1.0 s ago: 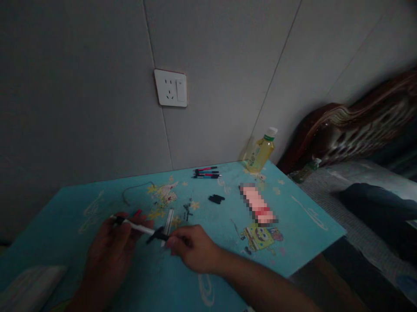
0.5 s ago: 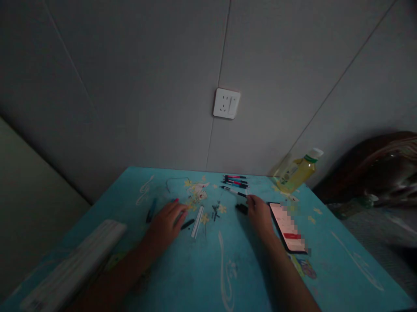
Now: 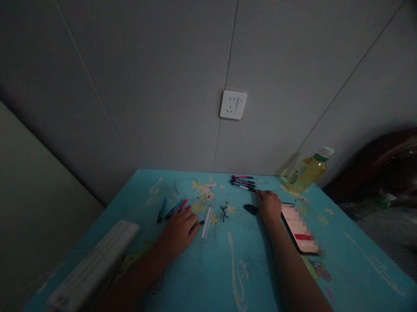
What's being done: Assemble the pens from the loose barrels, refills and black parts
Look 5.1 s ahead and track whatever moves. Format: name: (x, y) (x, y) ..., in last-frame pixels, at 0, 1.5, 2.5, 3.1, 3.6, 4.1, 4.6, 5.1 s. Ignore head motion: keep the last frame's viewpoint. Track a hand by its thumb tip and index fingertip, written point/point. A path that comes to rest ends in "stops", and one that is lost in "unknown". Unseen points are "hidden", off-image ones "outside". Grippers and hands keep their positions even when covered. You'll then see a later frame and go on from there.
black pen grip section: (198, 224) (202, 223) (203, 222) (203, 226) (205, 228) (211, 228) (216, 221) (216, 220)
left hand: (198, 225)/(196, 228) (204, 225)/(205, 223) (204, 226)/(208, 220) (206, 229)/(206, 227) (207, 232)/(206, 230) (207, 233)/(208, 226) (203, 229)/(204, 231) (197, 225)/(197, 228)
right hand: (260, 194)/(259, 191) (223, 224)/(220, 220) (223, 225)/(221, 223) (224, 227)/(219, 226) (223, 228)/(217, 225) (218, 232)/(214, 229) (221, 226)/(218, 224) (221, 227)/(218, 224)

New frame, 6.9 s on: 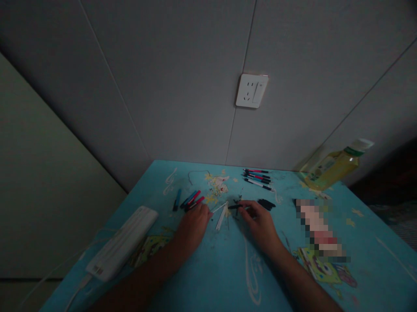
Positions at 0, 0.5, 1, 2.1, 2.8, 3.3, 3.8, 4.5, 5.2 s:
black pen grip section: (236, 206) (243, 202) (236, 208) (245, 200) (244, 205) (244, 220) (247, 212) stops
thin white pen refill: (219, 208) (225, 208) (224, 214) (229, 214) (224, 213) (222, 213) (224, 214) (228, 215) (227, 219)
left hand: (210, 214)/(208, 216) (216, 215)/(219, 212) (221, 219)/(223, 216) (221, 222)/(223, 218) (218, 220)/(220, 218) (218, 219)/(219, 219) unknown
right hand: (242, 209)/(239, 204) (249, 203)/(248, 199) (243, 208)/(241, 201) (253, 202)/(253, 198) (248, 211)/(243, 210) (238, 220)/(237, 220) (243, 211)/(240, 212) (242, 213)/(238, 214) (238, 218)/(236, 202)

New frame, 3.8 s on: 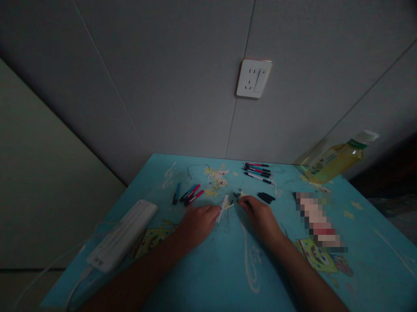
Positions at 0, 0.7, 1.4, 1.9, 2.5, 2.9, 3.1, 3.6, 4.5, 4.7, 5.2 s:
black pen grip section: (247, 205) (245, 206) (244, 206) (247, 199) (243, 199) (241, 201) (234, 204) (226, 209) (227, 210) (221, 203) (224, 206)
right hand: (243, 204)/(239, 205) (241, 207)/(238, 207) (238, 211)/(235, 196) (249, 195)/(242, 195) (250, 195)/(246, 191) (248, 196)/(244, 194) (242, 202)/(237, 199) (235, 211)/(232, 206) (233, 212)/(230, 209) (236, 206)/(233, 202) (233, 211)/(231, 215)

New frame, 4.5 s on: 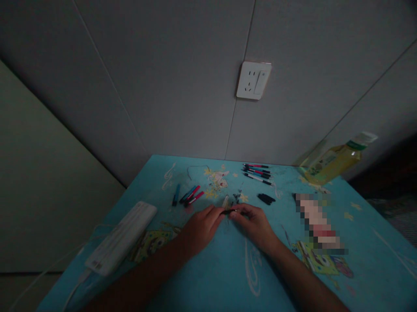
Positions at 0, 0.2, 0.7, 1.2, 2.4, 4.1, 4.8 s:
black pen grip section: (227, 211) (221, 205) (224, 208) (223, 205) (203, 194) (207, 200) (210, 201)
thin white pen refill: hidden hidden hidden hidden (214, 201) (220, 212) (222, 214)
left hand: (222, 217)/(226, 213) (218, 210)/(222, 208) (221, 213)/(227, 212) (223, 210)/(223, 212) (207, 195)/(208, 196) (215, 200)/(218, 205) (217, 202)/(221, 205)
right hand: (233, 214)/(230, 210) (237, 207)/(233, 203) (234, 212)/(231, 216) (246, 204)/(245, 204) (266, 203)/(266, 201) (257, 201)/(255, 196) (226, 224)/(223, 230)

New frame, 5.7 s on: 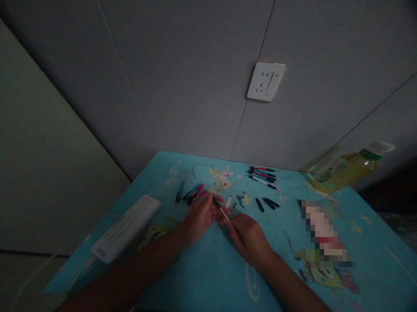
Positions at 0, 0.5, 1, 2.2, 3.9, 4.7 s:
black pen grip section: (216, 203) (211, 197) (219, 218) (210, 198) hidden (223, 212)
thin white pen refill: (225, 216) (222, 219) (229, 254) (223, 218) hidden (210, 237)
red pen barrel with black clip: (199, 196) (199, 196) hidden (242, 206) (224, 236) (224, 236)
left hand: (215, 196)/(223, 202) (216, 199)/(219, 205) (226, 229)/(228, 233) (219, 200)/(223, 202) unknown

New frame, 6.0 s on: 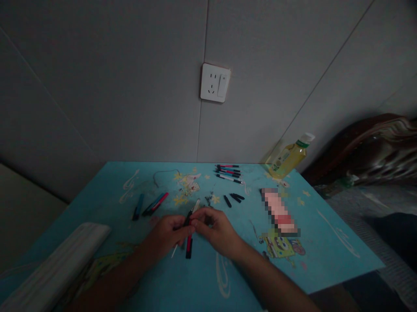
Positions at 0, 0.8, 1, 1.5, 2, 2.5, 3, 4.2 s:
black pen grip section: (188, 219) (160, 202) (155, 200) (147, 202) (166, 205) (165, 206) (169, 209) (172, 203)
thin white pen refill: (175, 250) (180, 209) (177, 206) (170, 205) hidden hidden hidden hidden
red pen barrel with black clip: (189, 245) (209, 198) (207, 200) (197, 210) (190, 212) stops
left hand: (195, 226)/(185, 239) (173, 204)/(177, 202) (166, 200)/(172, 198) (158, 200)/(166, 197) (175, 205)/(183, 202) (175, 207)/(184, 203) unknown
right hand: (193, 223)/(191, 221) (208, 207)/(204, 204) (206, 209)/(200, 205) (201, 214)/(194, 209) (199, 219)/(190, 211) (201, 213)/(195, 212) (206, 207)/(199, 228) (202, 211)/(197, 226)

